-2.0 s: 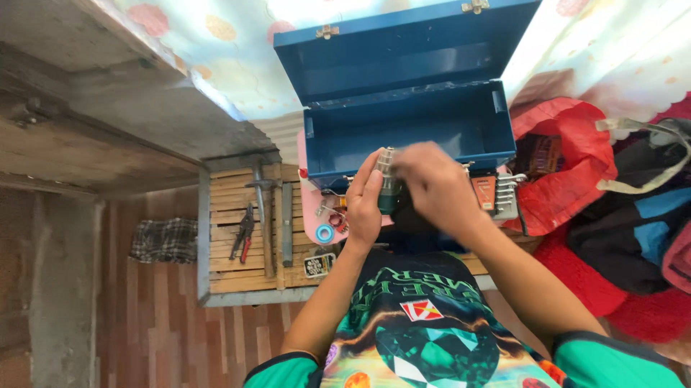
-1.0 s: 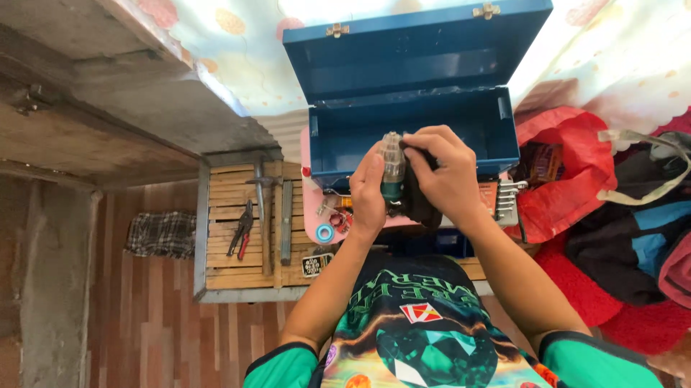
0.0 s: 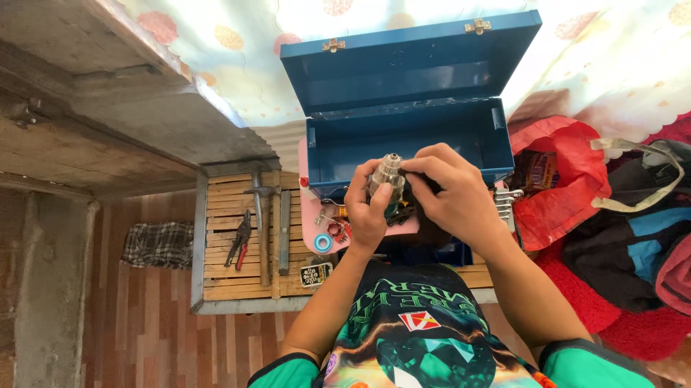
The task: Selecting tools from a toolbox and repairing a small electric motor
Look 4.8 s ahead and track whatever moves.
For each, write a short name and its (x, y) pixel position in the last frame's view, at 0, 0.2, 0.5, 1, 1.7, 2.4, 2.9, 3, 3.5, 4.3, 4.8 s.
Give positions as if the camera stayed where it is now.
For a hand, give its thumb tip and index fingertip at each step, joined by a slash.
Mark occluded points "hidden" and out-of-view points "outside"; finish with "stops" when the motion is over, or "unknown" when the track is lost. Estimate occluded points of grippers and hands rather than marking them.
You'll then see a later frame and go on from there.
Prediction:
green cylindrical screwdriver bit holder: (390, 204) (390, 203) (388, 212) (382, 207) (389, 216) (393, 208) (371, 203) (366, 208) (391, 212) (415, 208) (379, 204)
clear plastic conical cap: (388, 176) (386, 178) (387, 189) (398, 197) (393, 190) (401, 184) (380, 184) (374, 187) (415, 203) (482, 183) (439, 213)
dark wiping cloth: (426, 216) (424, 218) (422, 219) (451, 223) (436, 227) (433, 221) (418, 206) (415, 208) (421, 232) (477, 208) (459, 243)
left hand: (385, 184)/(383, 164) (385, 188)/(382, 167) (384, 202)/(381, 176) (399, 212)/(390, 180) (387, 205)/(384, 175) (398, 198)/(389, 171) (386, 198)/(370, 172) (378, 201)/(362, 174) (417, 222)/(387, 185) (415, 229)/(419, 191) (385, 220)/(379, 191)
right hand: (409, 176)/(406, 163) (407, 175)/(404, 163) (408, 185)/(411, 170) (423, 189)/(419, 178) (414, 190)/(414, 179) (423, 175)/(421, 166) (413, 164)/(417, 158) (419, 170)/(418, 160) (403, 205)/(404, 179) (481, 179)/(476, 151) (432, 213)/(441, 199)

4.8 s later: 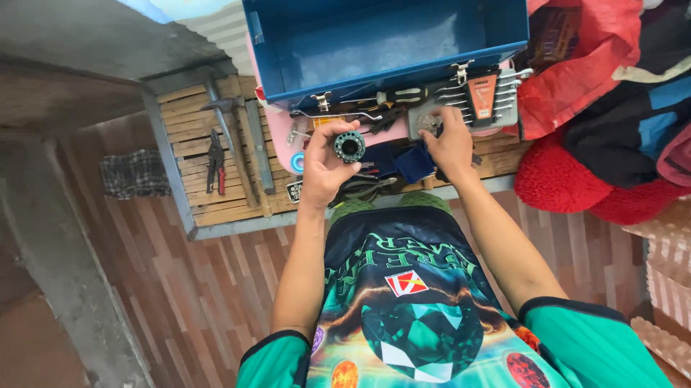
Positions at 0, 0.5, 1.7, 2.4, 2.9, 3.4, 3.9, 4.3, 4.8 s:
green cylindrical screwdriver bit holder: (349, 147) (316, 141) (274, 230) (281, 194) (315, 151) (372, 141) (320, 149) (313, 149) (310, 141)
clear plastic conical cap: (431, 122) (415, 123) stops
dark wiping cloth: (453, 168) (447, 158) (302, 229) (298, 192) (333, 155) (390, 165) (335, 156) (327, 155) (322, 147)
left hand: (358, 166)/(346, 130) (332, 156)/(309, 128) (287, 229)/(263, 227) (293, 197)/(268, 190) (322, 166)/(303, 144) (319, 145)/(313, 130) (287, 128)/(280, 121) (290, 133)/(283, 123) (286, 136)/(284, 128)
right hand: (421, 131)/(433, 113) (418, 130)/(437, 107) (299, 237)/(280, 214) (297, 202)/(280, 181) (325, 163)/(313, 136) (371, 152)/(373, 129) (324, 162)/(319, 137) (316, 161)/(312, 139) (312, 152)/(312, 127)

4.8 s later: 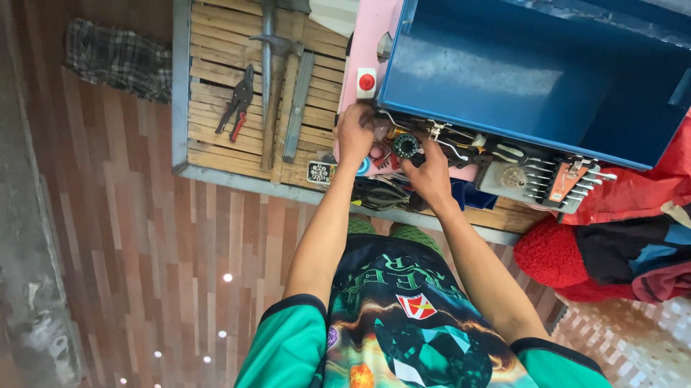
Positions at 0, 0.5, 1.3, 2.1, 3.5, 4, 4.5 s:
green cylindrical screwdriver bit holder: (406, 147) (408, 141) (420, 153) (521, 326) outside (614, 378) (597, 386)
dark wiping cloth: (417, 160) (418, 154) (431, 167) (554, 344) outside outside outside
black screwdriver handle with metal socket: hidden hidden (350, 134) (545, 288) (670, 375) (670, 358) (652, 362)
left hand: (368, 119)/(370, 110) (374, 121)/(376, 108) (332, 141)/(329, 133) (462, 213)/(478, 200) outside outside outside
right hand: (403, 160)/(415, 133) (404, 153)/(416, 127) (413, 165)/(427, 140) (501, 339)/(516, 308) outside/(627, 386) outside/(623, 363) outside/(610, 375)

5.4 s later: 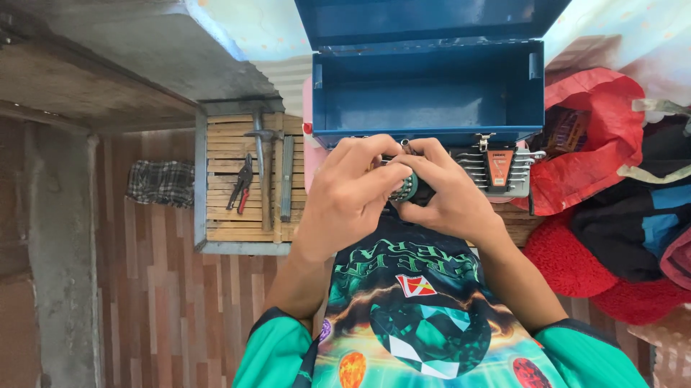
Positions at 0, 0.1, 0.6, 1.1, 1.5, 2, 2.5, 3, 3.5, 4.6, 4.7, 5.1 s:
green cylindrical screwdriver bit holder: (404, 185) (403, 185) (403, 193) (404, 200) (397, 220) (395, 218) (397, 219) (390, 222) (401, 235) (397, 237) (397, 236) (397, 225)
dark wiping cloth: (423, 194) (423, 195) (428, 199) (424, 202) (427, 219) (426, 218) (428, 218) (422, 221) (432, 227) (428, 227) stops
black screwdriver handle with metal socket: (406, 145) (406, 147) (404, 154) (398, 169) (392, 181) (396, 178) (398, 179) (405, 181) (411, 191) hidden hidden (404, 184)
left hand: (393, 180)/(400, 167) (390, 181)/(403, 168) (396, 187)/(400, 177) (392, 203)/(400, 186) (380, 163)/(380, 157) (384, 170)/(391, 158) (389, 174)/(390, 164) (394, 178)/(387, 170) (385, 198)/(382, 188) (403, 193)/(405, 178) (402, 192)/(403, 182) (392, 197)/(391, 187)
right hand: (402, 207)/(392, 158) (403, 208)/(393, 159) (402, 217)/(392, 169) (405, 224)/(386, 187) (410, 242)/(384, 201) (407, 240)/(384, 197) (412, 240)/(385, 193) (405, 241)/(389, 188) (400, 247)/(396, 199) (402, 243)/(394, 198) (402, 245)/(392, 197) (402, 239)/(390, 193)

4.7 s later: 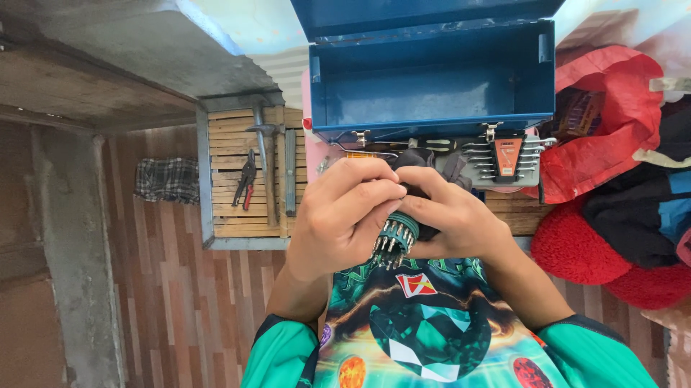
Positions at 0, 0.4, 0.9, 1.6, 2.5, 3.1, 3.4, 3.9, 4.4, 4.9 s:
green cylindrical screwdriver bit holder: (395, 238) (395, 227) (400, 215) (402, 211) (416, 195) (433, 164) (403, 137) (379, 147) (396, 144) (397, 143)
dark wiping cloth: (428, 228) (427, 224) (426, 218) (426, 216) (445, 208) (460, 184) (425, 154) (392, 186) (407, 183) (452, 202)
black screwdriver handle with metal socket: hidden (402, 184) (403, 172) (403, 168) (428, 150) (459, 125) (419, 108) (390, 132) hidden hidden
left hand: (397, 198)/(396, 188) (385, 204)/(384, 194) (392, 227)/(393, 220) (397, 221)/(398, 211) (381, 196)/(385, 177) (435, 190)/(427, 137) (366, 159)/(363, 125) (334, 180)/(336, 175) (397, 161)/(390, 136) (408, 154)/(396, 130)
right hand: (400, 247)/(389, 198) (401, 241)/(386, 194) (401, 235)/(388, 184) (405, 233)/(388, 180) (408, 218)/(405, 170) (426, 191)/(434, 136) (392, 158)/(397, 121) (371, 164)/(376, 141) (388, 158)/(397, 134) (447, 154)/(446, 147)

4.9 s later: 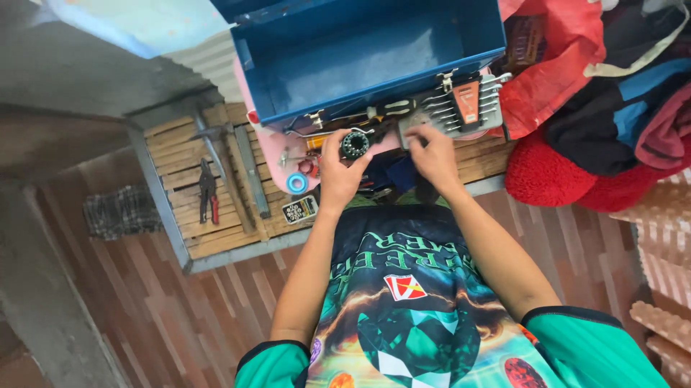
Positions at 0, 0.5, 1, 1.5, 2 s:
green cylindrical screwdriver bit holder: (354, 144) (364, 149) (373, 149) (366, 154) (367, 160)
clear plastic conical cap: (417, 134) (421, 129) (418, 138) (381, 159) (384, 156)
dark wiping cloth: (426, 189) (445, 180) (457, 193) (436, 195) (439, 200)
left hand: (369, 154)/(351, 130) (378, 159)/(361, 134) (388, 161)/(370, 132) (388, 166)/(370, 134) (395, 171)/(376, 136)
right hand: (411, 138)/(408, 130) (415, 140)/(428, 113) (411, 153)/(422, 114) (381, 177)/(380, 135) (384, 178)/(382, 134)

